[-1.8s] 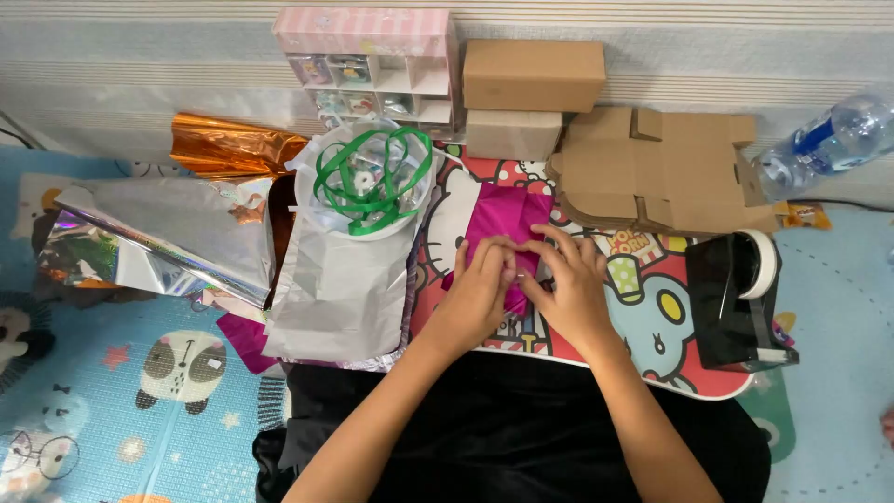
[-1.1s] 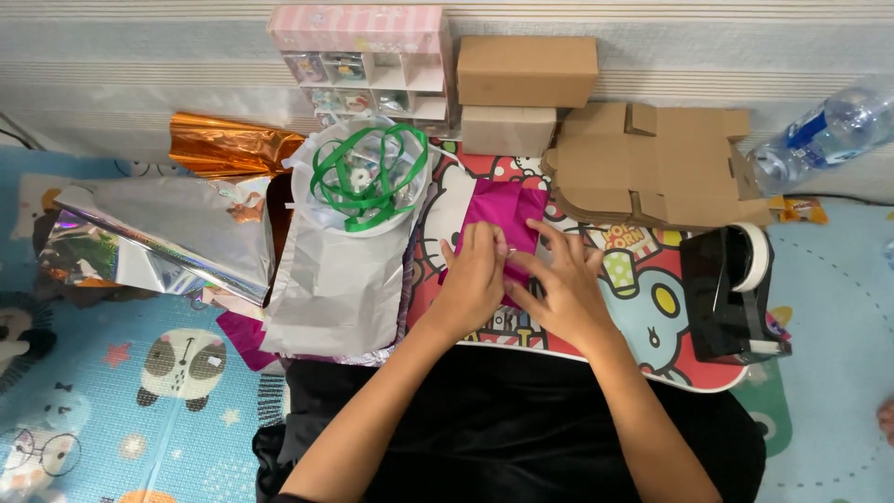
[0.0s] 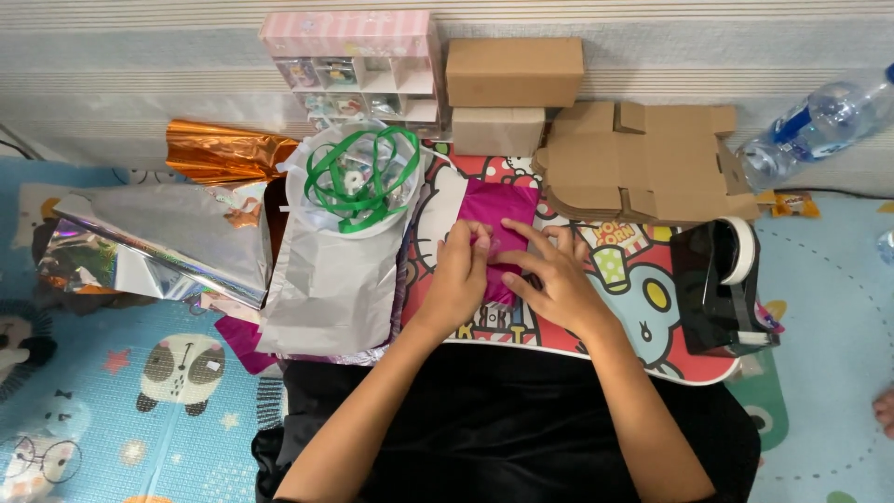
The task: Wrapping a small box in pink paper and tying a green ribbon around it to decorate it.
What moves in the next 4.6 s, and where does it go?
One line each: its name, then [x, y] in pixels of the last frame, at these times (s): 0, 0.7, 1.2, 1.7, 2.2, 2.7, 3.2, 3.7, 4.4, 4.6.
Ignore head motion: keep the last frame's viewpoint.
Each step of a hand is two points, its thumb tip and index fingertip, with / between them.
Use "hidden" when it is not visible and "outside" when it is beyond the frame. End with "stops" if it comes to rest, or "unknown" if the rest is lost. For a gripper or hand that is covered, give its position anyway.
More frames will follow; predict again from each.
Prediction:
left hand: [482, 238]/[488, 241] [492, 226]/[488, 225] [493, 230]/[490, 228] [494, 229]/[488, 231] [496, 230]/[485, 214] [491, 250]/[485, 221] [464, 249]/[489, 243] [477, 252]/[496, 234] [491, 269]/[494, 242] [505, 291]/[495, 251]
right hand: [499, 274]/[494, 261] [499, 277]/[495, 260] [497, 276]/[492, 261] [497, 275]/[492, 260] [497, 276]/[490, 261] [497, 276]/[490, 260] [497, 276]/[491, 260] [494, 278]/[493, 259] [515, 263]/[506, 231] [513, 260]/[491, 242]

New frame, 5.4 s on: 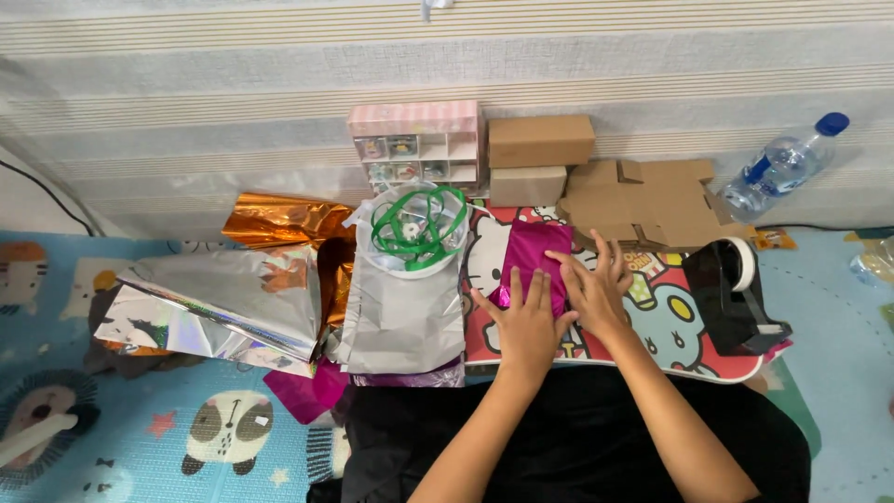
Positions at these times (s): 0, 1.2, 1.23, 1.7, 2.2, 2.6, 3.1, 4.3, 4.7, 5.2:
small box wrapped in shiny pink paper: [535, 267] [539, 262] [538, 260] [539, 263] [540, 267] [543, 269] [539, 269] [542, 274] [545, 283] [571, 287]
left hand: [576, 313]/[545, 278] [573, 327]/[549, 273] [571, 327]/[550, 273] [562, 336]/[551, 274] [563, 336]/[550, 278] [574, 341]/[564, 275] [529, 319]/[505, 284] [518, 310]/[508, 287] [523, 299]/[512, 273] [555, 321]/[530, 263]
right hand: [563, 265]/[548, 254] [548, 266]/[597, 226] [548, 266]/[597, 226] [549, 258]/[594, 223] [547, 253]/[590, 226] [561, 259]/[580, 236] [568, 268]/[568, 257] [572, 313]/[564, 267] [572, 309]/[577, 271] [584, 313]/[597, 269]

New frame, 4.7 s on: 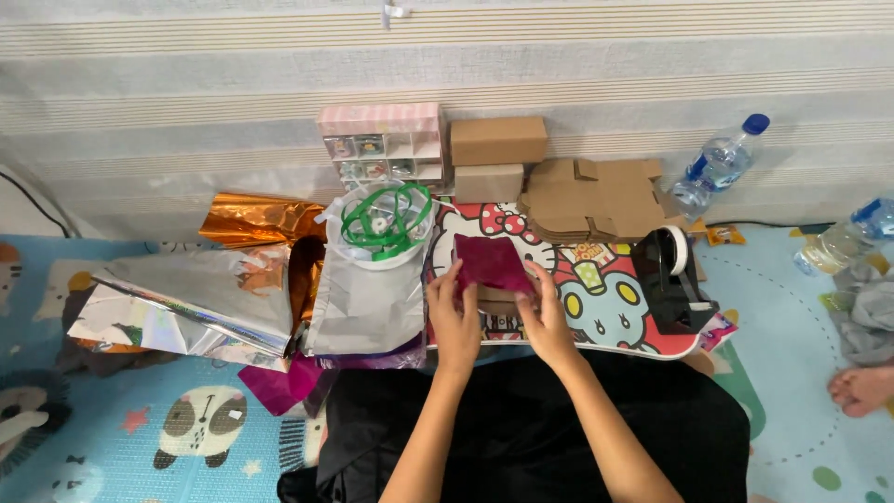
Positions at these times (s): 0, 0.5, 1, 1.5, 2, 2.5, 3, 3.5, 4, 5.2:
small box wrapped in shiny pink paper: [493, 270] [515, 272] [513, 245] [510, 251] [505, 259] [500, 247] [489, 228] [528, 245] [504, 274] [507, 262]
left hand: [473, 285]/[462, 260] [497, 302]/[475, 249] [513, 276]/[487, 240] [513, 283]/[487, 242] [521, 276]/[486, 242] [516, 270]/[482, 231] [505, 259]/[464, 227] [512, 267]/[466, 218] [489, 301]/[484, 252] [496, 279]/[466, 238]
right hand: [518, 293]/[523, 258] [530, 297]/[543, 256] [509, 268]/[528, 225] [518, 282]/[526, 246] [513, 250]/[531, 272] [508, 254]/[523, 250] [496, 289]/[517, 248] [532, 261]/[554, 227] [518, 300]/[528, 255] [517, 288]/[549, 244]

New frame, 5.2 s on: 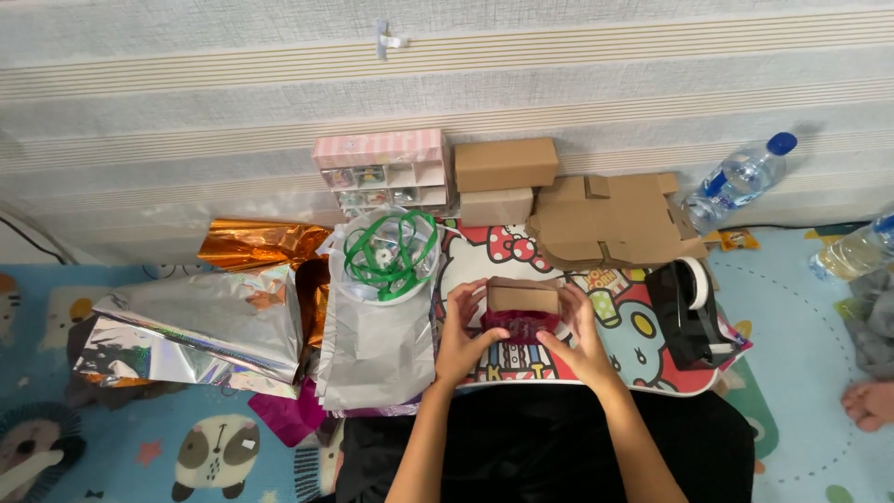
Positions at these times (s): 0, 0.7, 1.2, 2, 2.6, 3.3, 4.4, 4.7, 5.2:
left hand: [513, 331]/[478, 284] [505, 317]/[500, 305] [506, 317]/[493, 310] [499, 311]/[494, 308] [505, 318]/[496, 318] [498, 314]/[498, 307] [496, 312]/[496, 306] [499, 310]/[499, 306] [496, 304]/[494, 298]
right hand: [533, 333]/[566, 283] [549, 323]/[548, 310] [548, 318]/[549, 307] [551, 314]/[551, 304] [551, 318]/[545, 313] [545, 316]/[543, 308] [540, 310]/[541, 305] [537, 308]/[543, 294] [537, 302]/[553, 268]

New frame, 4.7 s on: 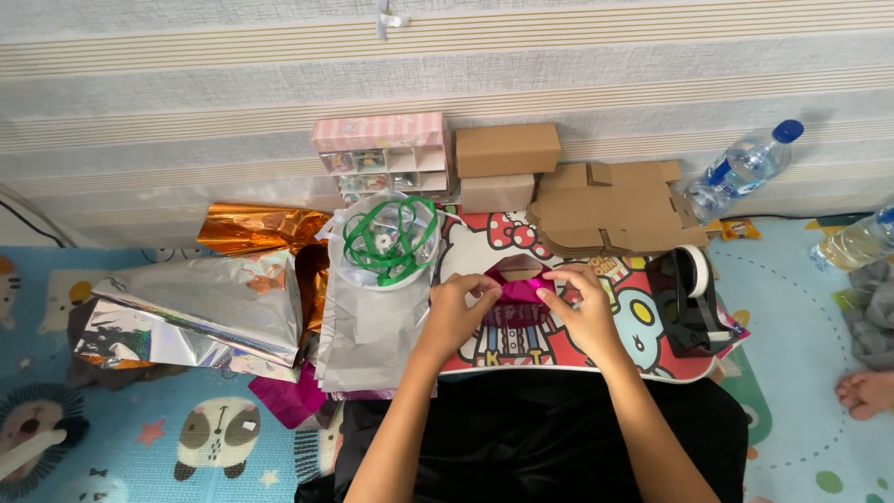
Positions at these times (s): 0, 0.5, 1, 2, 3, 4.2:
left hand: [499, 292]/[500, 288] [496, 286]/[495, 280] [493, 281]/[488, 263] [491, 281]/[499, 277] [497, 266]/[503, 262] [504, 253]/[512, 237]
right hand: [538, 290]/[543, 276] [537, 284]/[554, 250] [539, 285]/[544, 260] [539, 286]/[535, 278] [536, 301]/[535, 291] [528, 303]/[517, 266]

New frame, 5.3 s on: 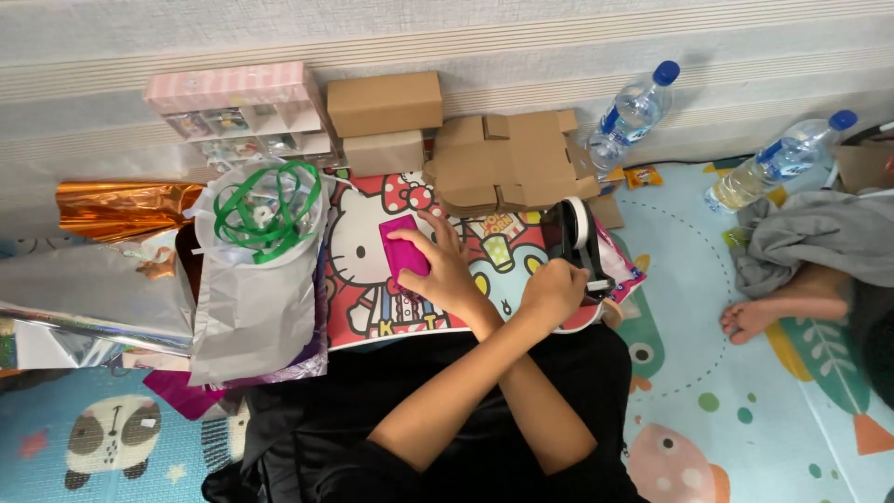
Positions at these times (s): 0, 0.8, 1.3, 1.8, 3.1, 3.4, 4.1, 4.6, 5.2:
piece of clear tape: hidden hidden [597, 290] [595, 308] [526, 336] [379, 253] [378, 248] [383, 252] [386, 251]
left hand: [583, 274]/[581, 283] [593, 284]/[591, 289] [587, 298]/[586, 300] [592, 312]/[588, 315] [534, 342]/[544, 330] [380, 250]/[382, 250] [372, 247]/[379, 243] [375, 255]/[380, 256] [381, 255]/[384, 257]

